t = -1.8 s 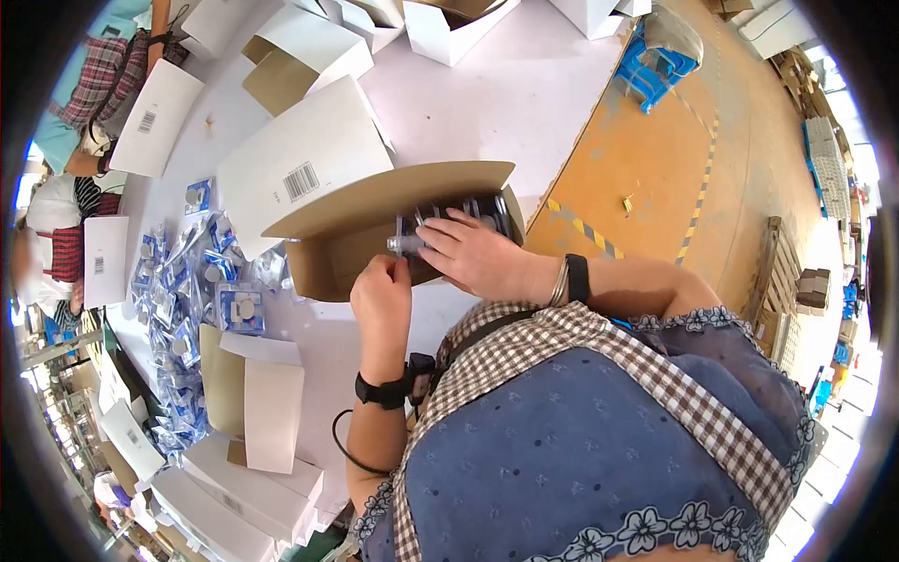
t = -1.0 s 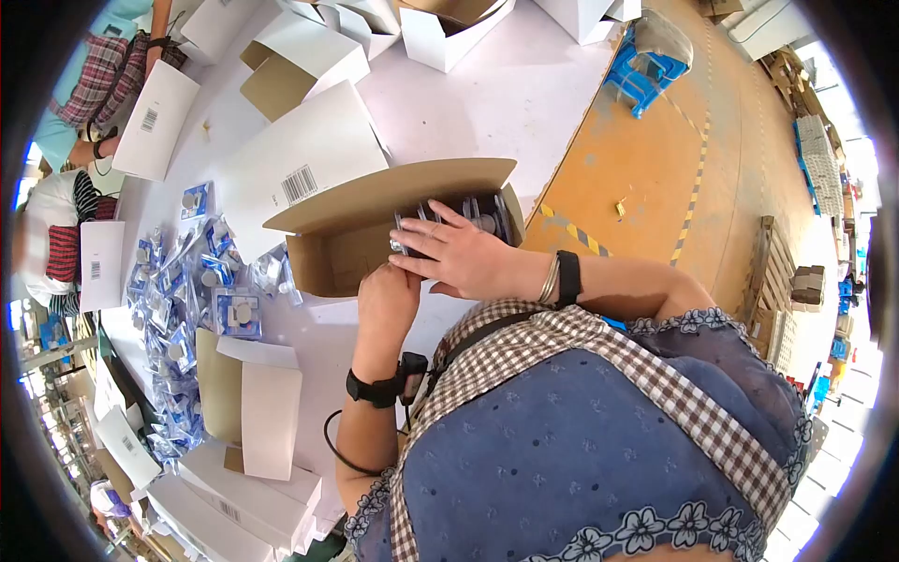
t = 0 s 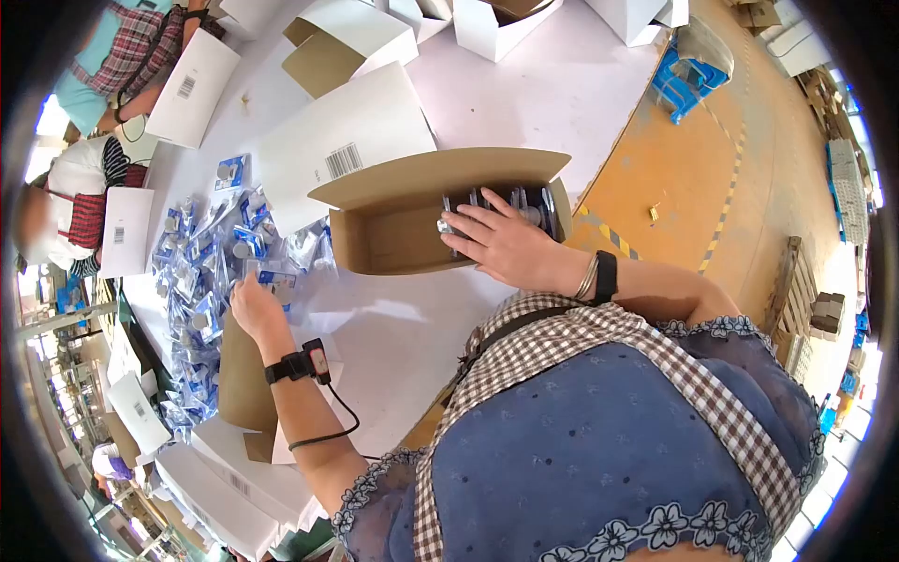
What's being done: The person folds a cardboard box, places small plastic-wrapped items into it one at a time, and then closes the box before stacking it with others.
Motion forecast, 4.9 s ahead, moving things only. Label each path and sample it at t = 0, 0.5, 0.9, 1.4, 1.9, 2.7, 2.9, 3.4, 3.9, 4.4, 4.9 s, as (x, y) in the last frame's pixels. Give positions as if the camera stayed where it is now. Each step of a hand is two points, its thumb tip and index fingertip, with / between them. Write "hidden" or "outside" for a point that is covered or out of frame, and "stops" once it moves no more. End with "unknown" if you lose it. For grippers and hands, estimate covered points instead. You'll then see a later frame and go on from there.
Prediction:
blue and clear blister pack: (274, 285) (284, 288) (293, 295) (392, 245) (429, 225) stops
blue and clear blister pack: (308, 246) (308, 246) (308, 246) (308, 246) (308, 246) (308, 246) (310, 245) (323, 283) (397, 345) (383, 339) (406, 225)
left hand: (258, 285)/(252, 273) (276, 294)/(258, 265) (274, 291)/(269, 282) (382, 260)/(382, 258) (411, 245)/(416, 195) (345, 277)/(319, 253) (341, 271)/(322, 248) (323, 312)/(317, 303) (331, 334)/(319, 320) (402, 347)/(387, 334) (400, 226)/(388, 218)

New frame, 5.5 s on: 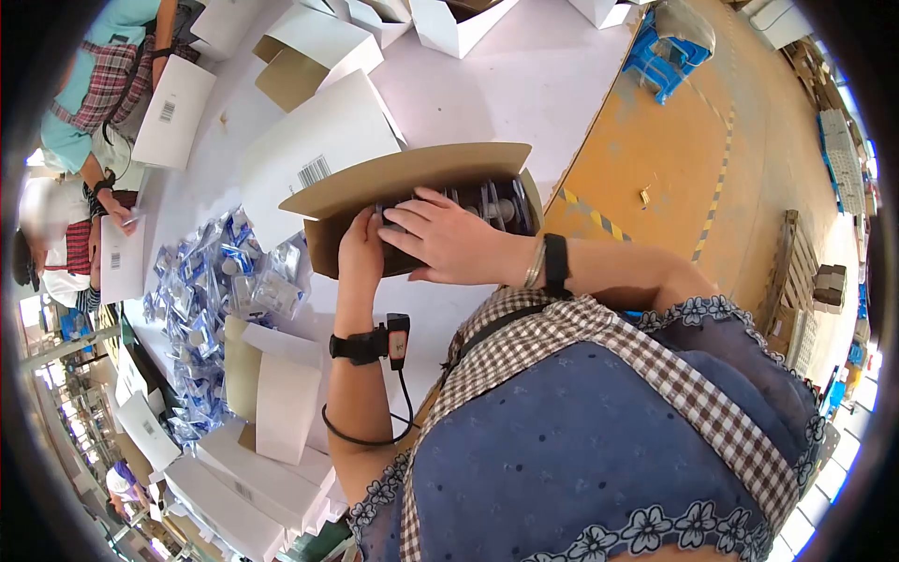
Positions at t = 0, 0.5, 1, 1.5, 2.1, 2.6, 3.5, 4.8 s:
blue and clear blister pack: (275, 294) (273, 287) (270, 281) (313, 309) (365, 244) (339, 230) (373, 232) (376, 240)
blue and clear blister pack: (288, 260) (288, 260) (288, 260) (288, 260) (288, 260) (288, 260) (288, 260) (259, 308)
left hand: (375, 218)/(378, 212) (275, 270)/(283, 261) (288, 279)/(250, 289) (288, 316)/(278, 299) (364, 282)/(365, 271) (357, 272)/(356, 266) (401, 272)/(401, 266) (260, 338)/(247, 327)

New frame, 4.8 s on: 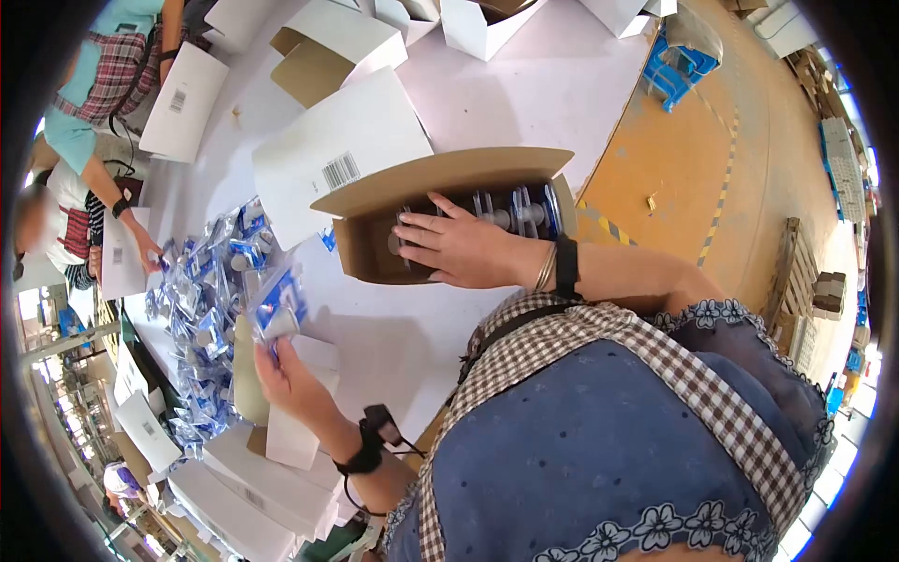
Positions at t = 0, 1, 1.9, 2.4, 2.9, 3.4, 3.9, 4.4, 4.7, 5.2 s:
white cardboard box with barcode lid: (447, 218) (448, 216) (452, 210) (452, 210) (456, 206) (448, 206) (439, 191) stops
blue and clear blister pack: (278, 306) (381, 235) (392, 227) (397, 227) (400, 227) (394, 241) (394, 241) (394, 241) hidden hidden
left hand: (280, 337)/(265, 326) (389, 232)/(373, 226) (404, 236)/(365, 210) (405, 233)/(368, 210) (406, 235)/(369, 211) (314, 261)/(296, 251) (342, 251)/(340, 236) (333, 249)/(324, 236) (414, 277)/(407, 267) (440, 264)/(431, 249)
right hand: (433, 275)/(406, 250) (438, 268)/(412, 244) (471, 295)/(450, 260) (502, 294)/(484, 256) (524, 288)/(511, 253) (541, 200)/(552, 161) (522, 146)/(511, 131) (518, 152)/(505, 136) (517, 149)/(502, 140) (517, 151)/(504, 144)

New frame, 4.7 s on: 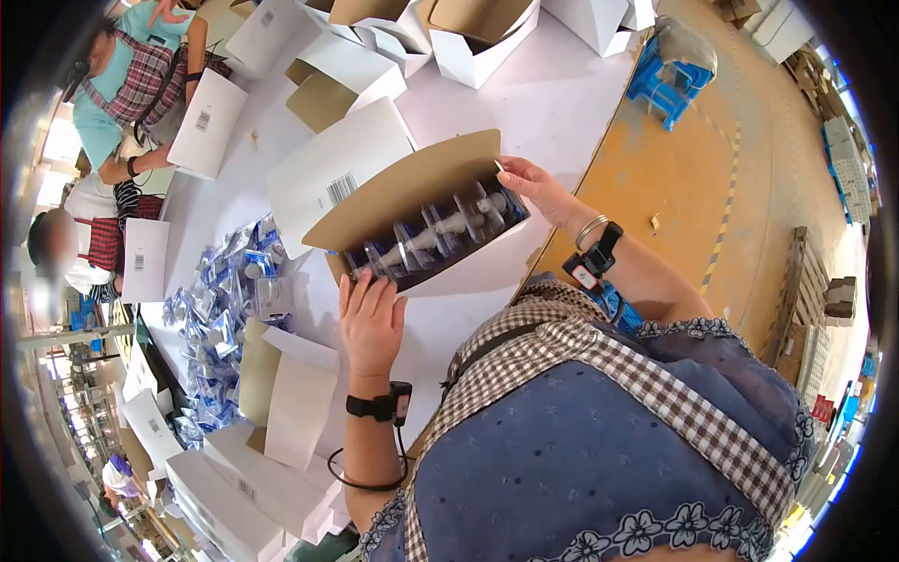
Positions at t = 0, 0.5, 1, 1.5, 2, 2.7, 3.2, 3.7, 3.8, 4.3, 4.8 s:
white cardboard box with barcode lid: (419, 218) (421, 220) (423, 219) (425, 219) (415, 231) (452, 258) (453, 253) stops
left hand: (397, 296)/(390, 287) (423, 284)/(414, 270) (456, 267)/(447, 242) (484, 264)/(476, 229) (357, 274)/(333, 252) (391, 327)/(381, 280) (430, 302)/(415, 247) (411, 303)/(413, 264) (408, 304)/(411, 268) (407, 306)/(412, 277) (429, 288)/(440, 259)
right hand: (498, 173)/(489, 163) (499, 175)/(491, 167) (498, 173)/(489, 166) (496, 178)/(488, 169) (486, 201)/(480, 171) (544, 226)/(493, 203) (499, 274)/(459, 217) (511, 251)/(471, 237) (511, 245)/(473, 237) (516, 245)/(481, 239) (535, 249)/(501, 226)

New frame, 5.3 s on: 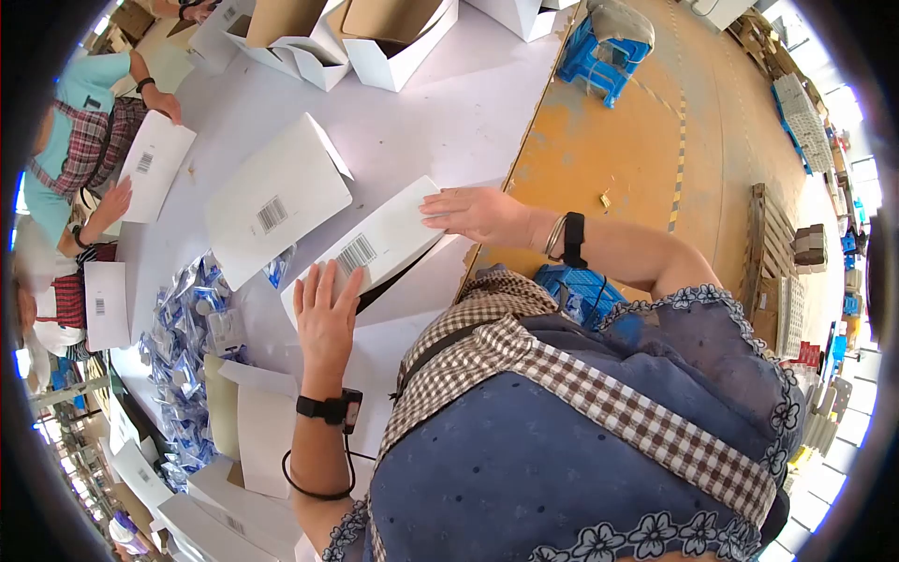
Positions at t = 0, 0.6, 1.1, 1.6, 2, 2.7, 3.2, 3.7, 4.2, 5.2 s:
white cardboard box with barcode lid: (377, 253) (369, 259) (348, 273) (343, 278) (339, 278) (339, 276) (338, 272) (326, 265) (327, 267) (356, 288)
left hand: (351, 298)/(357, 271) (329, 320)/(329, 296) (314, 343)/(308, 324) (308, 351)/(299, 334) (298, 344)/(294, 334) (299, 347)/(296, 344) (304, 345)/(295, 341) (279, 325)/(265, 308) (267, 319)/(266, 312) (315, 344)/(293, 338)
right hand: (449, 229)/(427, 220) (446, 240)/(424, 229) (422, 250)/(387, 253) (411, 256)/(376, 253) (408, 257)/(371, 253) (410, 258)/(372, 253) (412, 253)/(361, 239) (392, 232)/(344, 208) (393, 231)/(342, 206) (422, 240)/(380, 224)

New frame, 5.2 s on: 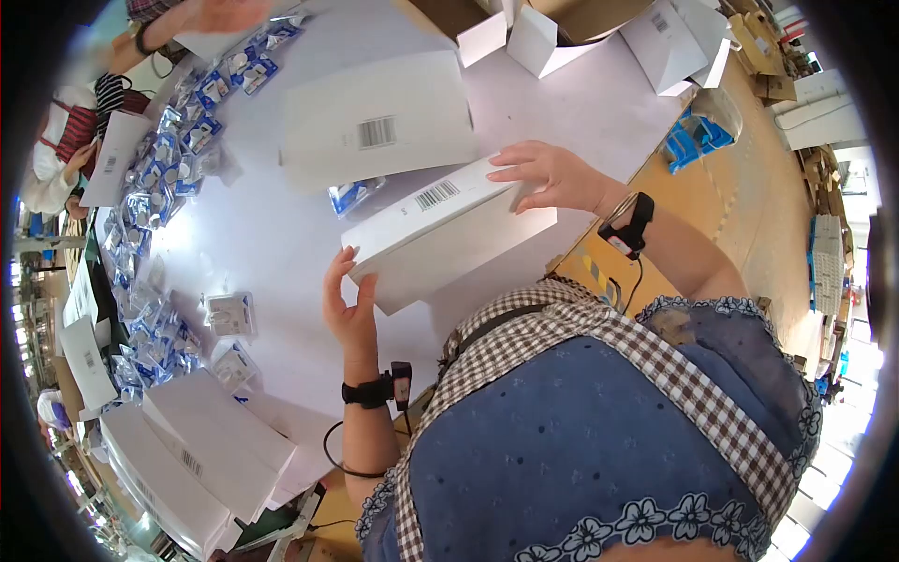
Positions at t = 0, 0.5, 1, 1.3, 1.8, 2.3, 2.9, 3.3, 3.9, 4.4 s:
white cardboard box with barcode lid: (442, 229) (453, 220) (447, 218) (440, 225) (444, 256) (522, 222) (465, 266) (286, 303) (229, 391) (295, 209)
stack of closed white boxes: (194, 459) (194, 459) (194, 459) (194, 459) (194, 459) (194, 459) (199, 422) (198, 415) (207, 412) (243, 265)
left hand: (366, 273)/(348, 256) (368, 270)/(363, 254) (371, 272)/(345, 244) (374, 286)/(357, 258) (399, 323)/(379, 301) (268, 494)/(255, 488) (224, 522)/(221, 511) (227, 507)/(227, 494) (238, 491)/(238, 476) (222, 381)/(236, 362)
right hand: (522, 210)/(492, 179) (527, 201)/(510, 168) (516, 201)/(505, 168) (517, 214)/(497, 185) (527, 262)/(497, 186) (592, 254)/(587, 188) (554, 326)/(574, 247) (362, 333)/(332, 256) (263, 417)/(256, 366) (335, 257)/(334, 215)

